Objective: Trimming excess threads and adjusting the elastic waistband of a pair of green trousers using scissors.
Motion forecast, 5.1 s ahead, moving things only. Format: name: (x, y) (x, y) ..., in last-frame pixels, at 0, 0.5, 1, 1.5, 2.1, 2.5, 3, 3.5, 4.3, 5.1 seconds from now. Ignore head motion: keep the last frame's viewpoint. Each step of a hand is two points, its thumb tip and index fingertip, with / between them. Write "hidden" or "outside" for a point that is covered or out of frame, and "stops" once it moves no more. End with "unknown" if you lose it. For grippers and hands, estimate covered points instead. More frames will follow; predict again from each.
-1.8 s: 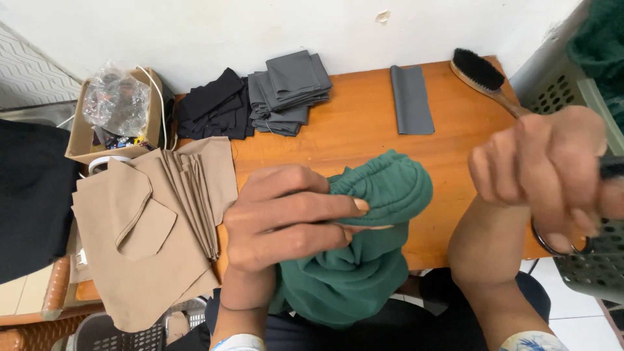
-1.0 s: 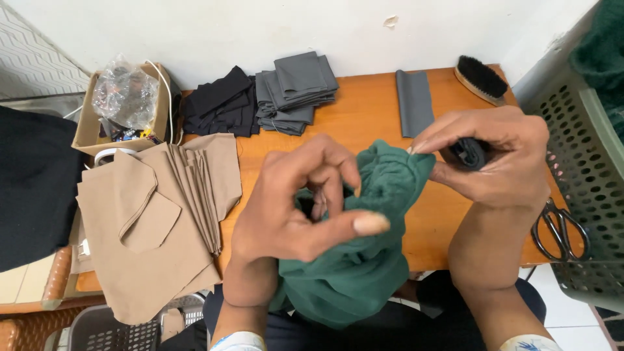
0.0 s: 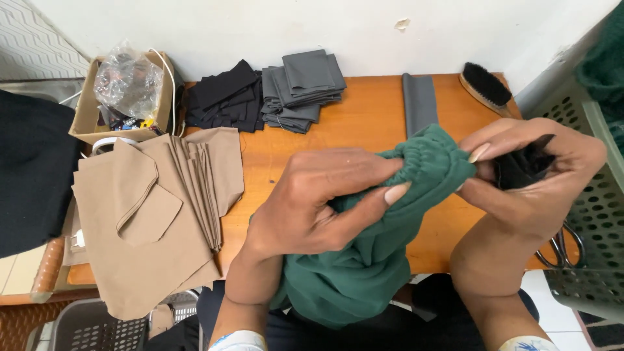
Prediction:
black thread snips: (521, 166) (516, 184) (509, 180) (492, 200) (483, 208) (484, 193) (521, 198) (465, 211) (490, 184) (453, 199)
left hand: (400, 191)/(404, 172) (407, 186)/(403, 178) (436, 219)/(426, 150) (406, 210)/(398, 186) (409, 202)/(412, 180) (409, 204)/(405, 180) (413, 195)/(387, 196) (411, 200)/(386, 194) (419, 221)/(391, 208) (418, 241)/(394, 228)
right hand: (452, 172)/(478, 158) (462, 199)/(491, 174) (440, 193)/(482, 176) (428, 200)/(460, 189) (421, 199)/(429, 182) (431, 186)/(440, 177) (455, 217)/(459, 189) (409, 189)/(413, 186) (454, 218)/(453, 169) (443, 230)/(419, 206)

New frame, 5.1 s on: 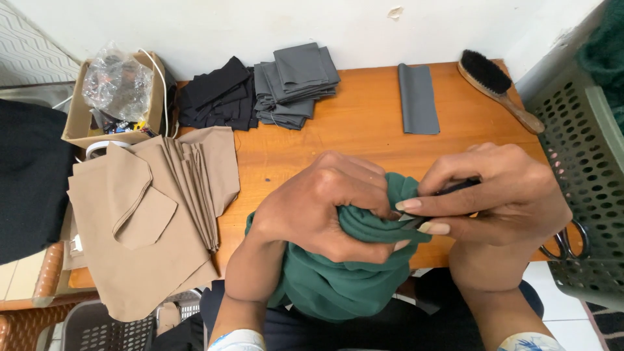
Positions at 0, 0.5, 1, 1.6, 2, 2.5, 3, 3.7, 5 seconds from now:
black thread snips: (444, 200) (446, 207) (445, 210) (447, 207) (491, 180) (501, 185) (490, 184) (496, 182) (479, 179)
left hand: (406, 246)/(382, 232) (407, 252)/(382, 235) (405, 256)/(384, 236) (406, 249)/(386, 231) (406, 237)/(407, 207) (406, 208)/(425, 195) (403, 215)/(400, 189) (411, 236)/(399, 219) (389, 204)/(405, 166)
right hand: (434, 232)/(408, 207) (430, 235)/(409, 219) (429, 240)/(406, 225) (444, 238)/(419, 215) (454, 245)/(429, 168) (441, 215)/(443, 179) (433, 191)/(435, 169) (441, 178)/(430, 138) (426, 193)/(431, 149)

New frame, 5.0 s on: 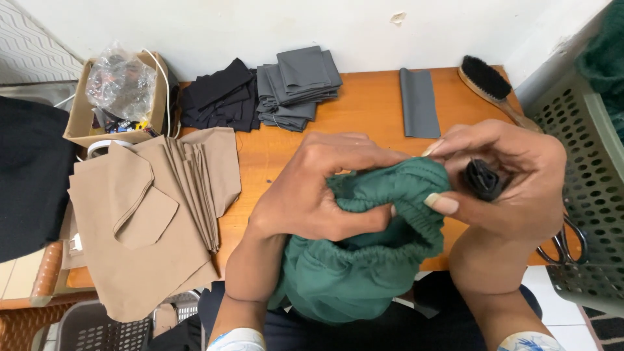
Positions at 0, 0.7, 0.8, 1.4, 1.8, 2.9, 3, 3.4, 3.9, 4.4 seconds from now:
black thread snips: (484, 179) (472, 185) (473, 188) (483, 188) (494, 188) (470, 175) (470, 173) (495, 157) (472, 205) (456, 204)
left hand: (394, 204)/(411, 166) (378, 196)/(394, 190) (378, 204)/(393, 192) (411, 210)/(421, 173) (413, 214)/(427, 181) (403, 206)/(396, 184) (402, 205)/(396, 184) (403, 204)/(397, 182) (403, 205)/(399, 176) (400, 221)/(404, 188)
right hand: (430, 193)/(435, 150) (415, 208)/(429, 160) (417, 210)/(429, 160) (426, 205)/(448, 156) (432, 210)/(457, 158) (425, 183)/(420, 176) (429, 181)/(424, 174) (463, 167)/(452, 138) (452, 213)/(445, 171) (459, 215)/(442, 187)

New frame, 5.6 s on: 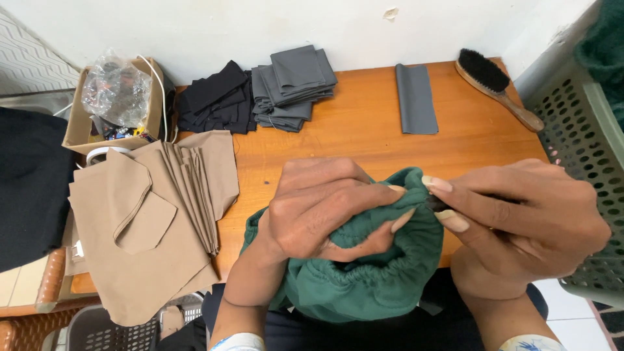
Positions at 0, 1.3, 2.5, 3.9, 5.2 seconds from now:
black thread snips: (456, 207) (470, 195) (474, 210) (475, 205) (475, 204)
left hand: (391, 221)/(395, 189) (398, 225)/(415, 196) (395, 205)/(405, 174) (392, 205)/(399, 176) (402, 213)/(409, 182)
right hand: (452, 222)/(437, 196) (443, 199)/(434, 181) (460, 210)/(452, 182) (450, 224)/(442, 192) (460, 226)/(444, 194)

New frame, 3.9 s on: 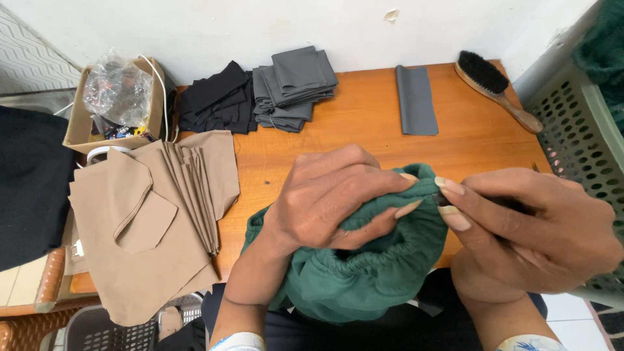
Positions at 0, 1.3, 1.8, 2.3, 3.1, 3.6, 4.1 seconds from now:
black thread snips: (478, 205) (477, 205) (473, 205) (478, 177) (482, 160) (494, 166) (467, 162)
left hand: (396, 205)/(403, 176) (406, 213)/(413, 181) (408, 209)/(411, 179) (425, 210)/(425, 169) (410, 212)/(395, 178) (383, 187)/(362, 156) (384, 223)/(388, 146)
right hand: (453, 224)/(445, 192) (463, 226)/(447, 194) (461, 229)/(450, 187) (441, 183)/(448, 176) (437, 168)/(456, 149) (439, 152)/(483, 141) (426, 142)/(458, 147)

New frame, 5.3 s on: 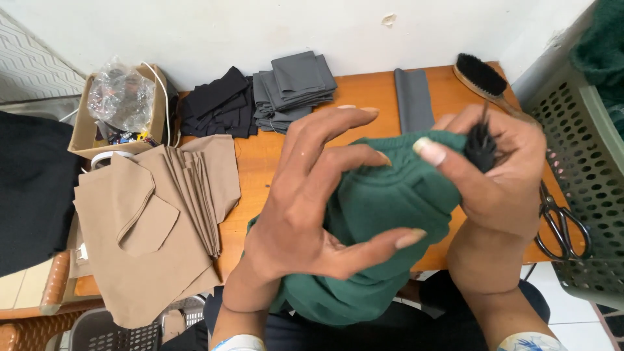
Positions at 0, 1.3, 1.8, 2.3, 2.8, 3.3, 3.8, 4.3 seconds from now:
green trousers: (365, 232) (369, 239) (377, 189) (381, 191) (373, 194) (360, 203) (358, 202) (350, 201)
black thread snips: (481, 144) (549, 203) (541, 180) (548, 172) (525, 165) (479, 141) (467, 138) (576, 319)
left hand: (419, 233)/(382, 162) (320, 234)/(345, 203) (332, 148)/(356, 112) (423, 193)/(414, 156) (392, 190)/(366, 167) (373, 201)/(352, 204) (369, 191)/(388, 188) (390, 192)/(395, 198)
right hand: (431, 133)/(456, 153) (488, 225)/(494, 219) (461, 186)/(495, 178) (466, 173)/(505, 157) (464, 180)/(493, 153) (450, 176)/(458, 147) (430, 160)/(443, 142) (608, 300)/(608, 292)

